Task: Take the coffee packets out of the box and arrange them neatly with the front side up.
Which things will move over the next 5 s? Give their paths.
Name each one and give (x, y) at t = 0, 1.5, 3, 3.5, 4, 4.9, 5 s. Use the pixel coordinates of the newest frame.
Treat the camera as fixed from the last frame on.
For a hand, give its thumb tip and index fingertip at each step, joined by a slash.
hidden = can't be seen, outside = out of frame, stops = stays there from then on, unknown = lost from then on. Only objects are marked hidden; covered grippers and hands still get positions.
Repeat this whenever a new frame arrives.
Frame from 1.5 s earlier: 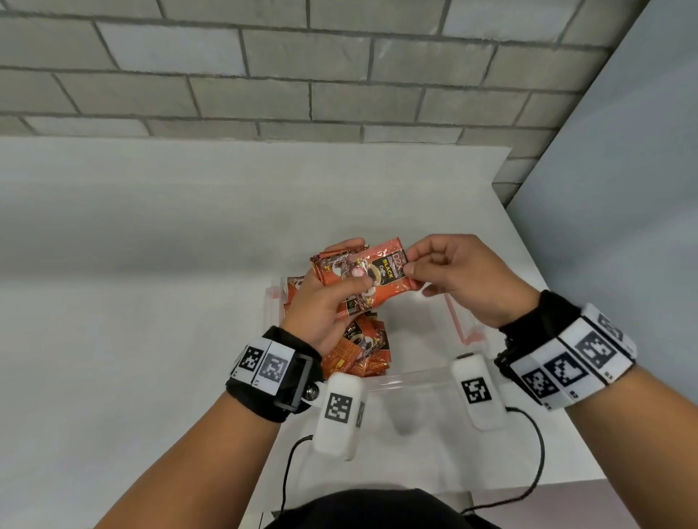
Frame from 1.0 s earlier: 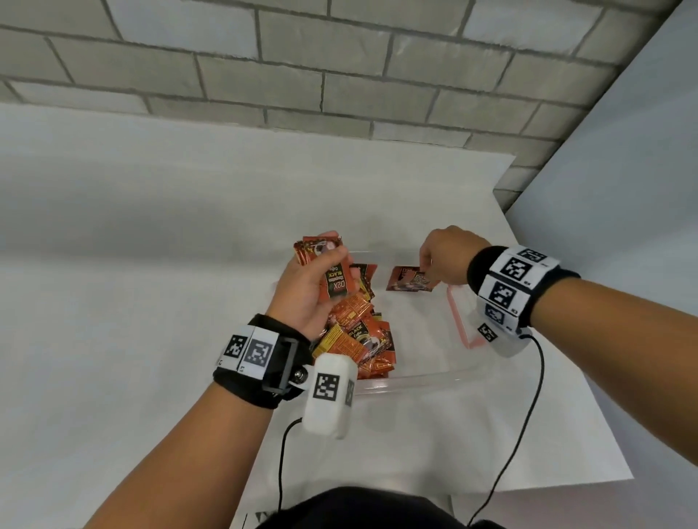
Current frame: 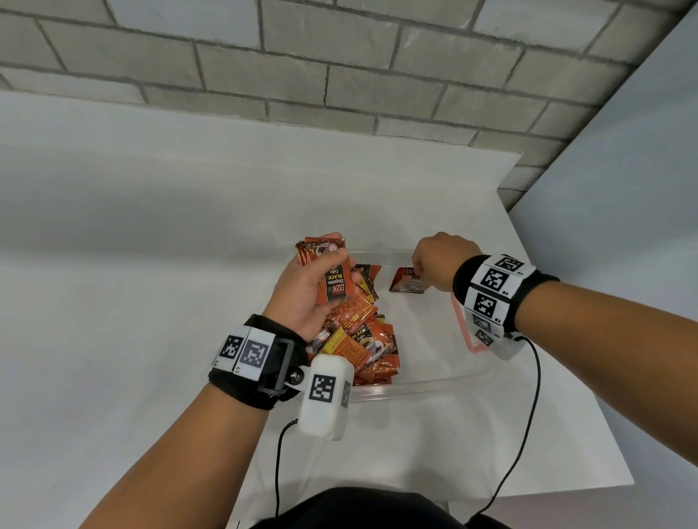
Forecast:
small stack of orange coffee packets: (325, 267) (345, 267) (311, 279) (308, 277) (313, 278) (339, 279) (346, 283)
orange coffee packet: hidden (379, 269) (412, 285) (411, 283) (409, 283) hidden hidden
orange coffee packet: hidden hidden (315, 281) (313, 279) (318, 280) (354, 279) (364, 284)
left hand: (347, 250)/(347, 249) (377, 263)/(379, 248) (327, 262)/(332, 261) (327, 259)/(330, 261) (331, 260)/(335, 260) (356, 266)/(363, 250) (370, 272)/(375, 254)
right hand: (427, 270)/(423, 270) (382, 290)/(394, 268) (430, 272)/(428, 276) (431, 276)/(434, 277) (426, 274)/(428, 272) (381, 275)/(383, 268) (381, 287)/(382, 259)

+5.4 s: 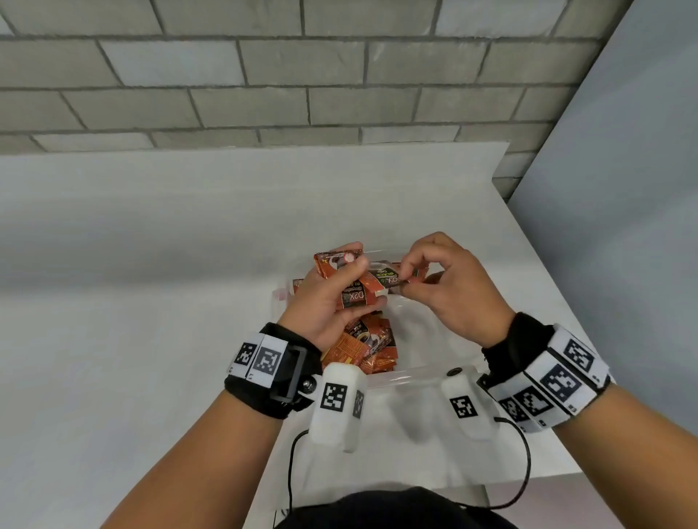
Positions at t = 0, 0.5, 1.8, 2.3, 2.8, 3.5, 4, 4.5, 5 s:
small stack of orange coffee packets: (345, 276) (342, 265) (312, 282) (313, 284) (317, 283) (318, 282) (339, 272) (355, 275) (346, 273)
orange coffee packet: (386, 276) (383, 269) (403, 279) (403, 280) (406, 279) (405, 280) (405, 285) (405, 285) hidden
orange coffee packet: hidden hidden (315, 284) (316, 286) (320, 284) (321, 285) (349, 274) (392, 256) (388, 279)
left hand: (366, 260)/(371, 245) (380, 270)/(375, 238) (326, 267)/(328, 259) (329, 268)/(330, 262) (333, 267)/(335, 261) (332, 267)/(335, 260) (354, 259)/(358, 255) (381, 252)/(389, 252) (373, 286)/(374, 251)
right hand: (393, 288)/(401, 278) (393, 280)/(402, 261) (419, 265)/(418, 268) (422, 270)/(424, 271) (428, 265)/(430, 264) (429, 265)/(429, 263) (378, 264)/(387, 272) (411, 262)/(409, 255) (402, 255)/(395, 235)

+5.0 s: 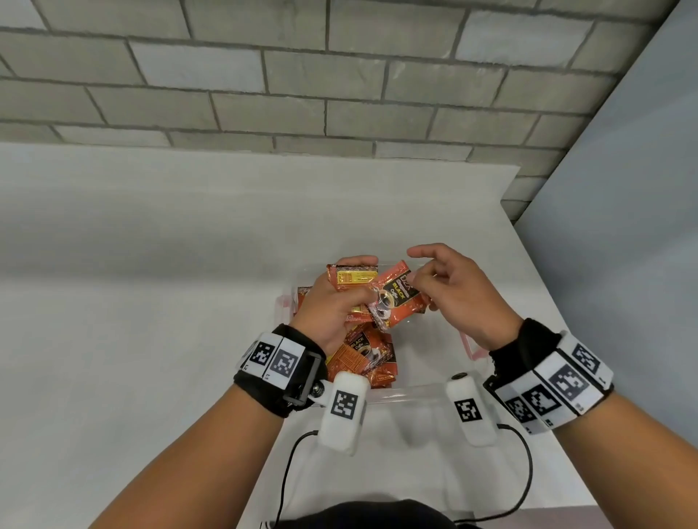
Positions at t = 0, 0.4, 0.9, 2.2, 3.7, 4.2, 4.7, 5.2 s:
small stack of orange coffee packets: (352, 286) (351, 285) (316, 281) (314, 282) (347, 282) (354, 272) (320, 276) (311, 280)
orange coffee packet: (394, 294) (390, 288) (406, 296) (407, 297) (408, 300) hidden hidden hidden
orange coffee packet: hidden hidden (320, 284) (317, 285) (385, 268) (389, 296) (409, 298) (406, 300)
left hand: (378, 301)/(381, 265) (383, 306)/(386, 265) (326, 263)/(331, 251) (319, 268)/(329, 254) (355, 243)/(375, 263) (383, 282)/(386, 263) (338, 259)/(341, 259) (326, 262)/(331, 261)
right hand: (409, 272)/(404, 252) (406, 273)/(405, 274) (426, 289)/(424, 292) (424, 289)/(425, 285) (402, 277)/(410, 274) (397, 282)/(392, 254) (424, 290)/(421, 294) (420, 290)/(418, 298)

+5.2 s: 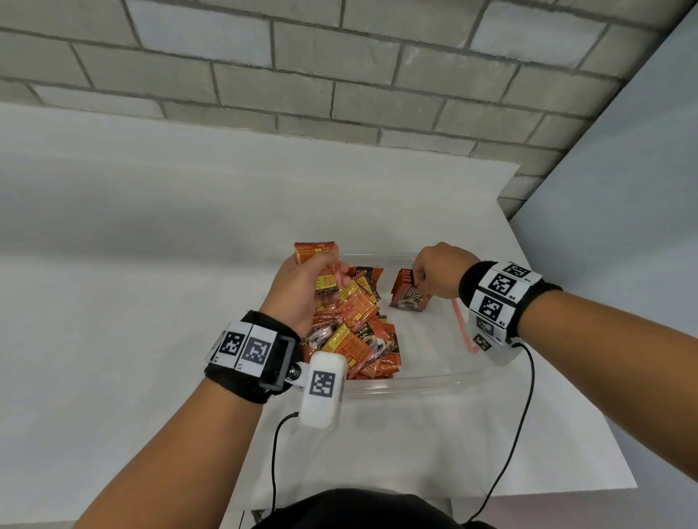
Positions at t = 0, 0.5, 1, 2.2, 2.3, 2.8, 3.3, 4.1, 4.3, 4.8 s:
orange coffee packet: hidden hidden (332, 270) (431, 244) (431, 248) (440, 252) (438, 284) (412, 297) stops
left hand: (337, 249)/(342, 249) (341, 249)/(345, 251) (334, 259)/(349, 259) (419, 246)/(418, 231) (419, 247)/(416, 239) (426, 252)/(415, 252) (398, 242)/(395, 261) (405, 252)/(394, 283) stops
right hand: (424, 282)/(422, 290) (427, 283)/(426, 288) (422, 278)/(424, 275) (441, 255)/(451, 238) (445, 253)/(450, 240) (451, 243)/(459, 239) (441, 276)/(447, 271) (419, 292)/(418, 286) (421, 292)/(420, 282) (416, 312)/(429, 315)

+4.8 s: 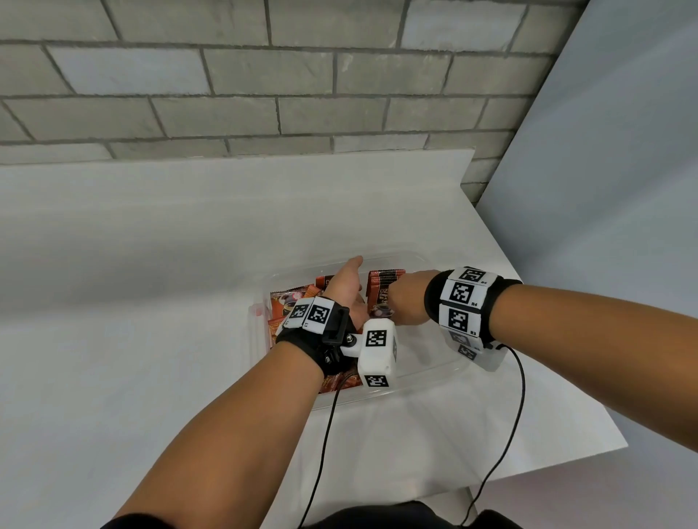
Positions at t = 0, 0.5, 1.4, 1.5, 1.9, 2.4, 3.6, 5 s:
loose bunch of orange coffee packets: hidden hidden (322, 326) (322, 326) (313, 329) (306, 322) (306, 307) (297, 311)
left hand: (366, 258)/(363, 289) (369, 260)/(366, 291) (205, 267)/(221, 270) (226, 298)/(234, 292) (257, 311)/(256, 299) stops
right hand: (389, 312)/(403, 313) (388, 313)/(403, 311) (344, 330)/(360, 322) (332, 333)/(351, 327) (308, 318)/(322, 315) (279, 326)/(307, 306) (303, 300)/(304, 288) (289, 307)/(295, 282)

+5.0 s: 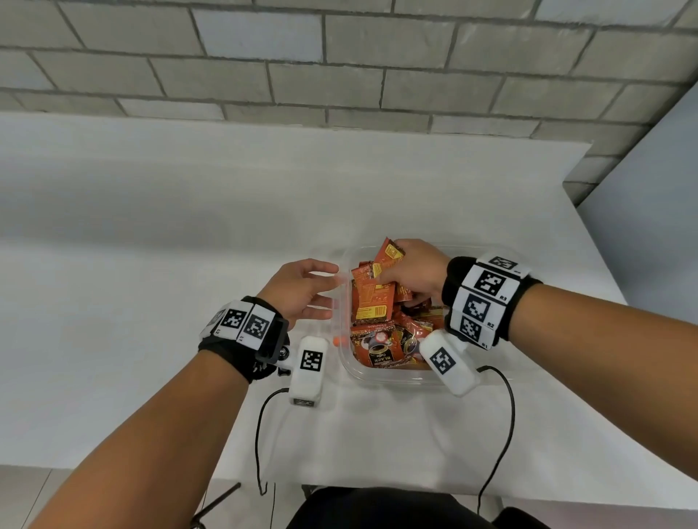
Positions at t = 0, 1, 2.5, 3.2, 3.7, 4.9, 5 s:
loose bunch of orange coffee packets: (377, 286) (440, 269) (446, 275) (442, 279) (447, 278) (450, 292) (450, 292)
left hand: (342, 279)/(339, 270) (355, 215)/(347, 212) (453, 279)/(449, 272) (428, 267)/(433, 261) (442, 267)/(444, 262) (445, 291)/(445, 275) (429, 288)/(426, 284)
right hand: (372, 280)/(379, 257) (436, 266)/(421, 234) (482, 264)/(471, 239) (486, 268)/(483, 248) (473, 269)/(462, 260) (475, 291)/(471, 274) (477, 288)/(473, 271)

